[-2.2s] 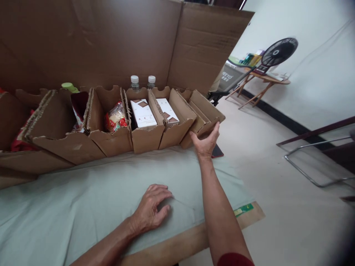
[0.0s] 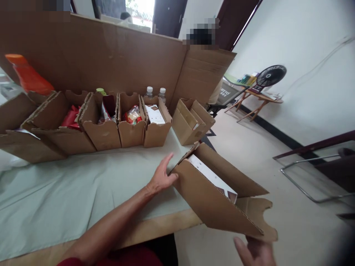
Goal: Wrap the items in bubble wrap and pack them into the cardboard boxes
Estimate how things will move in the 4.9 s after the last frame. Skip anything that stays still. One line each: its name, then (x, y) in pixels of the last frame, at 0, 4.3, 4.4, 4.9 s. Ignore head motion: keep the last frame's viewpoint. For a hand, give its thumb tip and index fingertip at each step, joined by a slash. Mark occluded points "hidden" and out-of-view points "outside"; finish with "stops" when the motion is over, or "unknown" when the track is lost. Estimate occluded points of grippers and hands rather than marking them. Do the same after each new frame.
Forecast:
cardboard box with narrow white carton: (217, 192) (137, 143) stops
bubble wrap strip: hidden (111, 206) (129, 197) (133, 191)
left hand: (175, 176)/(174, 155) (47, 188)/(85, 178) (41, 186)/(80, 175) (87, 193)/(87, 178)
right hand: (229, 225)/(240, 210) (136, 193)/(137, 188) (148, 186)/(150, 184) (161, 180)/(162, 178)

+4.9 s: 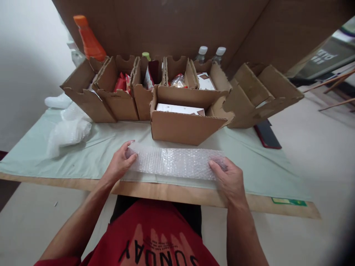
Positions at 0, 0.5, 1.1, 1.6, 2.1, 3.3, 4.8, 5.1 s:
bubble wrap strip: (175, 163) (171, 161) (175, 162) (171, 169) (139, 169) (134, 150) (124, 148) (124, 148)
left hand: (137, 154)/(136, 143) (162, 163)/(163, 146) (141, 158)/(140, 147) (131, 155)/(131, 153) (136, 125)/(140, 115) (126, 168)/(127, 156) (107, 161)/(140, 155) (108, 158)/(138, 155)
right hand: (207, 160)/(207, 158) (170, 161)/(169, 147) (220, 164)/(222, 158) (204, 167)/(205, 168) (148, 196)/(143, 188) (145, 170)/(147, 159) (140, 174)/(139, 178) (141, 169)/(140, 176)

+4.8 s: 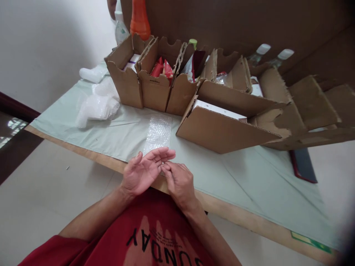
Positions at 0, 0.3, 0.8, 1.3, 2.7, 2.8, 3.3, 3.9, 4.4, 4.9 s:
left hand: (139, 147)/(169, 149) (141, 145)/(170, 149) (152, 151)/(174, 155) (157, 152)/(173, 157) (161, 155)/(177, 161) (161, 155)/(176, 160) (163, 155)/(179, 158) (166, 159)/(179, 158) (163, 159)/(179, 158) (160, 160)/(177, 161)
right hand: (163, 168)/(160, 171) (167, 164)/(163, 170) (173, 166)/(171, 163) (170, 167)/(165, 171) (173, 167)/(171, 169) (172, 168)/(171, 170) (176, 165)/(175, 169) (176, 169)/(175, 171) (177, 171)/(177, 175) (184, 169)/(183, 167)

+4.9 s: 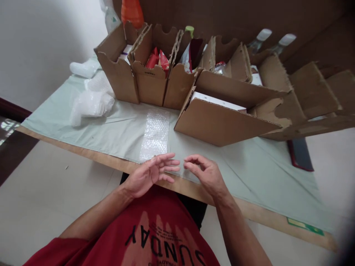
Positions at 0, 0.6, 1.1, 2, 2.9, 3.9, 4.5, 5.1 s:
left hand: (158, 155)/(176, 156) (162, 163)/(182, 165) (166, 168)/(187, 169) (164, 161)/(185, 160) (167, 180)/(185, 170) (147, 161)/(155, 155) (150, 150)/(153, 145) (148, 154)/(152, 147)
right hand: (182, 164)/(181, 162) (178, 166)/(177, 172) (181, 165)/(180, 171) (191, 173)/(186, 172) (181, 178)/(178, 185) (161, 165)/(156, 157) (167, 156)/(166, 149) (164, 154)/(161, 148)

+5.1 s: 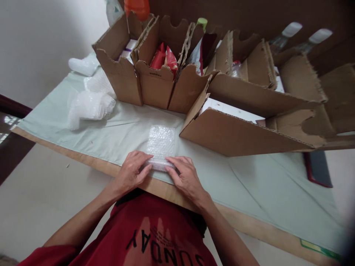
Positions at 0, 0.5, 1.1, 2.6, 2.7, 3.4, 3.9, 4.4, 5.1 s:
cardboard box with narrow white carton: (241, 121) (241, 121) (241, 121) (241, 121) (241, 121) (242, 125) (196, 131) (198, 141) (349, 202)
bubble wrap strip: (160, 151) (160, 157) (160, 162) hidden hidden (279, 131) (245, 136) (242, 150) outside
left hand: (150, 164)/(154, 157) (152, 166)/(155, 158) (149, 168)/(146, 154) (182, 184)/(190, 177) (183, 184)/(190, 177) (205, 137)/(193, 109) (170, 152)/(157, 127) (167, 159)/(155, 135) (266, 168)/(279, 141)
right hand: (168, 166)/(165, 158) (168, 168)/(164, 160) (166, 168)/(163, 160) (276, 125)/(275, 131) (265, 128)/(267, 133) (273, 157)/(274, 141) (236, 162)/(237, 147) (233, 176)/(239, 157) (302, 225)/(328, 219)

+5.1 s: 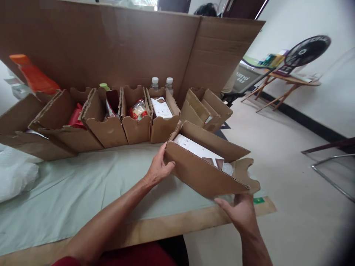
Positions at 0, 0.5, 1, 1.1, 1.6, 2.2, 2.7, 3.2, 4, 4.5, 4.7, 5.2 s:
cardboard box with narrow white carton: (206, 163) (214, 153) (210, 145) (207, 142) (194, 116) (182, 113) (182, 113) (182, 113) hidden hidden hidden hidden
cardboard box with wide white carton: (164, 115) (164, 115) (164, 115) (164, 115) (164, 115) (164, 115) (166, 131) (208, 179) (151, 137) stops
bubble wrap strip: (228, 169) (235, 159) (230, 162) (225, 160) hidden hidden hidden hidden hidden hidden hidden hidden
crumpled bubble wrap piece: (8, 181) (8, 181) (8, 181) (8, 181) (8, 181) (8, 181) (8, 181) (8, 181) (8, 181) outside outside outside
left hand: (173, 162)/(172, 140) (180, 156)/(177, 138) (192, 161)/(184, 144) (190, 159)/(184, 145) (186, 156)/(183, 144) (183, 155)/(182, 146) (154, 180)/(155, 168) (162, 180)/(158, 157) (45, 189)/(39, 179) outside outside outside
right hand: (212, 190)/(224, 176) (222, 182)/(225, 167) unknown

